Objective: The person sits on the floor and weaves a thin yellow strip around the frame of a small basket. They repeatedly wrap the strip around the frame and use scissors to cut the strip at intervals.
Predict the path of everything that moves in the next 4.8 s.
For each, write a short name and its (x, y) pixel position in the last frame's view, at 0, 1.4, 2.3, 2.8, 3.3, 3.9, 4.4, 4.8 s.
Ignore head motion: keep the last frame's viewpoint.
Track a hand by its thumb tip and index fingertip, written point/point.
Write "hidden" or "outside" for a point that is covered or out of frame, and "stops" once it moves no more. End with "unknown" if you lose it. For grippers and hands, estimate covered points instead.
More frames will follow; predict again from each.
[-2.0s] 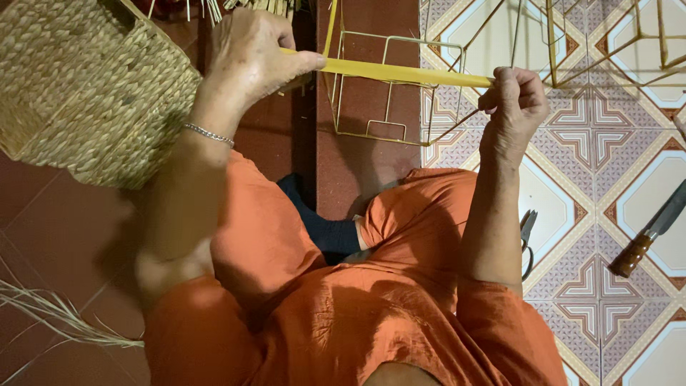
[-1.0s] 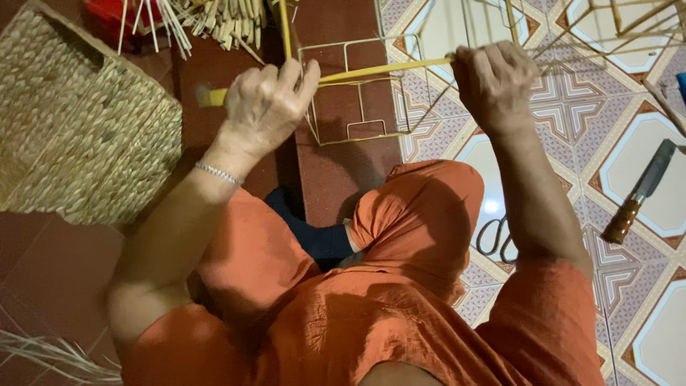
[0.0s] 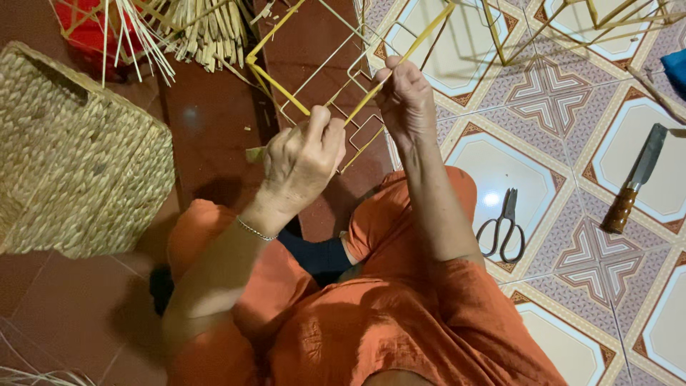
wire basket frame: (345, 66) (342, 67) (354, 42) (356, 45) (353, 38) (347, 35) (369, 62) (374, 71)
roll of yellow tape: (268, 153) (272, 155) (272, 150) (263, 151) (258, 145) (266, 145) (294, 135) (298, 126)
left hand: (336, 128)/(331, 131) (348, 144)/(331, 134) (337, 130)/(330, 138) (342, 136)/(327, 137) (313, 118)/(310, 116) (340, 115)/(323, 105) (313, 117)/(313, 114) (324, 113)/(317, 104)
right hand: (399, 69)/(389, 59) (417, 35)/(408, 38) outside (462, 1)/(450, 14) (450, 5)/(433, 40) (356, 74)/(354, 82) stops

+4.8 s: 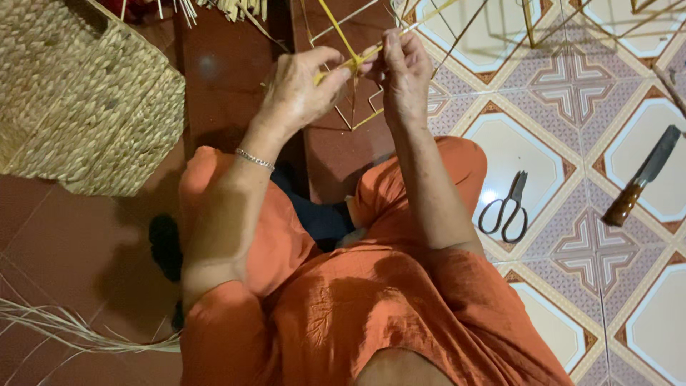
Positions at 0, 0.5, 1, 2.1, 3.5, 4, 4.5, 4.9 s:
wire basket frame: (407, 32) (380, 50) (354, 71) (338, 57) (344, 56) (348, 71) stops
roll of yellow tape: (316, 81) (314, 84) (321, 109) (322, 116) (326, 118) (326, 121) (270, 121) (292, 131)
black scissors: (508, 208) (508, 208) (512, 203) (349, 146) (371, 118) (373, 111) (513, 140) (500, 200)
left hand: (347, 70)/(340, 60) (344, 68)/(336, 67) (343, 68)/(342, 70) (343, 67)/(343, 73) (346, 68)/(342, 77) (355, 85)/(348, 90) (295, 80)/(283, 86) (320, 109)/(310, 109)
right hand: (392, 34)/(385, 40) (456, 84)/(448, 82) (504, 218)/(519, 211) (405, 136)/(368, 115) (384, 112)/(373, 98) (380, 102)/(383, 116) (502, 133)/(516, 125) (492, 199)/(512, 194)

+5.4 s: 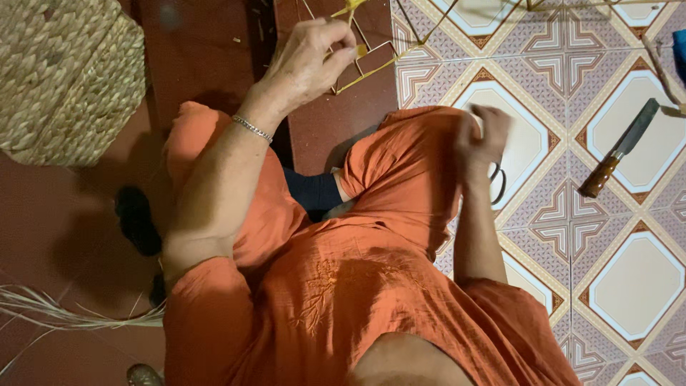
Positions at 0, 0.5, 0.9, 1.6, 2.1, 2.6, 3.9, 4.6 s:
wire basket frame: (391, 21) (377, 33) (369, 20) (399, 23) stops
roll of yellow tape: (322, 70) (318, 39) (279, 32) (334, 91) (364, 89) (357, 86) (375, 81) (312, 46)
left hand: (355, 47)/(348, 49) outside outside (357, 68)/(358, 62) (380, 85)/(384, 79) (384, 93)/(391, 80) (392, 75)/(400, 63) (346, 44)/(325, 38)
right hand: (461, 116)/(468, 110) (367, 94)/(366, 96) (418, 29)/(404, 41) outside (396, 89)/(398, 87) (396, 90)/(402, 94) (445, 51)/(461, 51) (443, 51)/(454, 49)

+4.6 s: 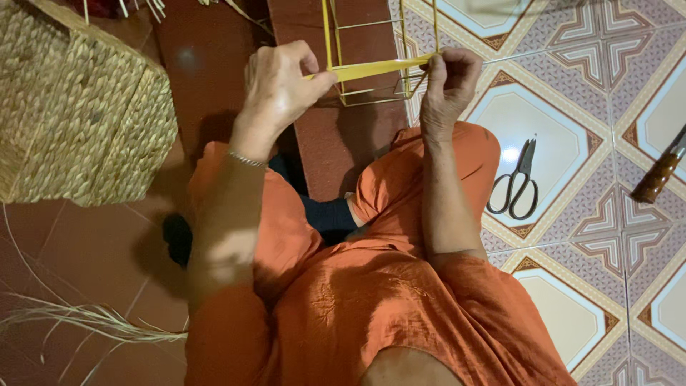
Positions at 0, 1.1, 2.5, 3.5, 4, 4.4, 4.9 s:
wire basket frame: (381, 45) (374, 44) (362, 32) (366, 40) (375, 48) stops
roll of yellow tape: (300, 81) (275, 85) (301, 101) (309, 111) (325, 109) (328, 120) (331, 120)
black scissors: (518, 182) (518, 182) (518, 182) (518, 182) (517, 174) (520, 179) (407, 155)
left hand: (332, 74)/(311, 71) (330, 70)/(325, 67) (374, 91)/(363, 91) (370, 103)/(356, 71) (357, 89)/(350, 90) (360, 91)/(348, 95) (354, 93)/(348, 93)
right hand: (438, 58)/(449, 55) (414, 57)/(418, 52) (441, 43)/(425, 45) (469, 96)/(462, 94) (505, 192)/(524, 183) (522, 176)/(538, 174) (435, 142)/(410, 138)

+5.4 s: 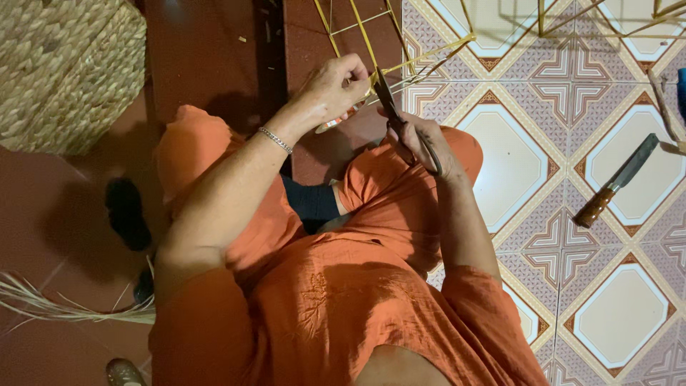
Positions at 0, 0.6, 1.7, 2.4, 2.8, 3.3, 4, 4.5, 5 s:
wire basket frame: (393, 41) (397, 41) (399, 47) (388, 13) (391, 6) (409, 5) (409, 5) outside outside
roll of yellow tape: (339, 110) (340, 120) (362, 90) (262, 17) (285, 87) (342, 80) (377, 108) (390, 81) (388, 78)
black scissors: (399, 122) (398, 121) (527, 197) stops
left hand: (368, 83)/(363, 83) (363, 110)/(362, 105) (378, 58)/(376, 57) outside (285, 28)/(290, 28) (373, 75)/(369, 67) (391, 138)/(406, 63) (406, 81)/(417, 41) (405, 76)/(416, 45)
right hand: (403, 123)/(381, 112) (395, 135)/(386, 119) (465, 146)/(476, 134) (467, 16)/(441, 13) outside (437, 48)/(435, 34) (457, 57)/(457, 66) (493, 10)/(491, 20) (491, 9)/outside

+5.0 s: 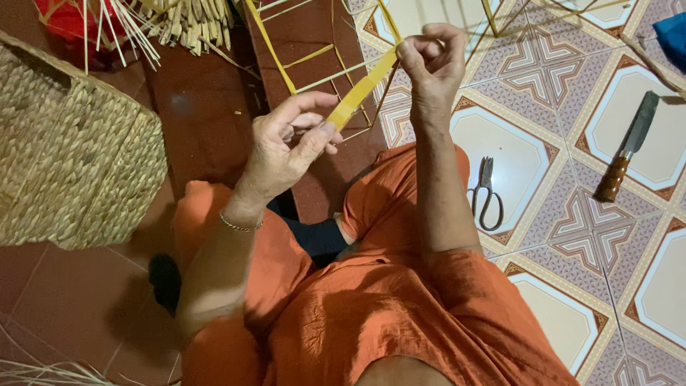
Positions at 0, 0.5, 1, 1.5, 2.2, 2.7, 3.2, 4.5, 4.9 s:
roll of yellow tape: (319, 129) (265, 125) (254, 107) (258, 110) (276, 106) (281, 111) hidden hidden hidden
left hand: (332, 123)/(335, 97) (301, 107)/(287, 102) (283, 88)/(264, 79) (280, 99)/(286, 88) (306, 87)/(302, 81) (318, 90)/(312, 90) (326, 94)/(321, 85) (334, 87)/(326, 92) (334, 95)/(320, 70)
right hand: (405, 45)/(425, 31) (399, 43)/(417, 41) (400, 49)/(413, 47) (391, 55)/(377, 48) (385, 35)/(393, 42) (390, 62)/(388, 64) (369, 55)/(373, 38) (420, 21)/(391, 23) (451, 49)/(431, 70)

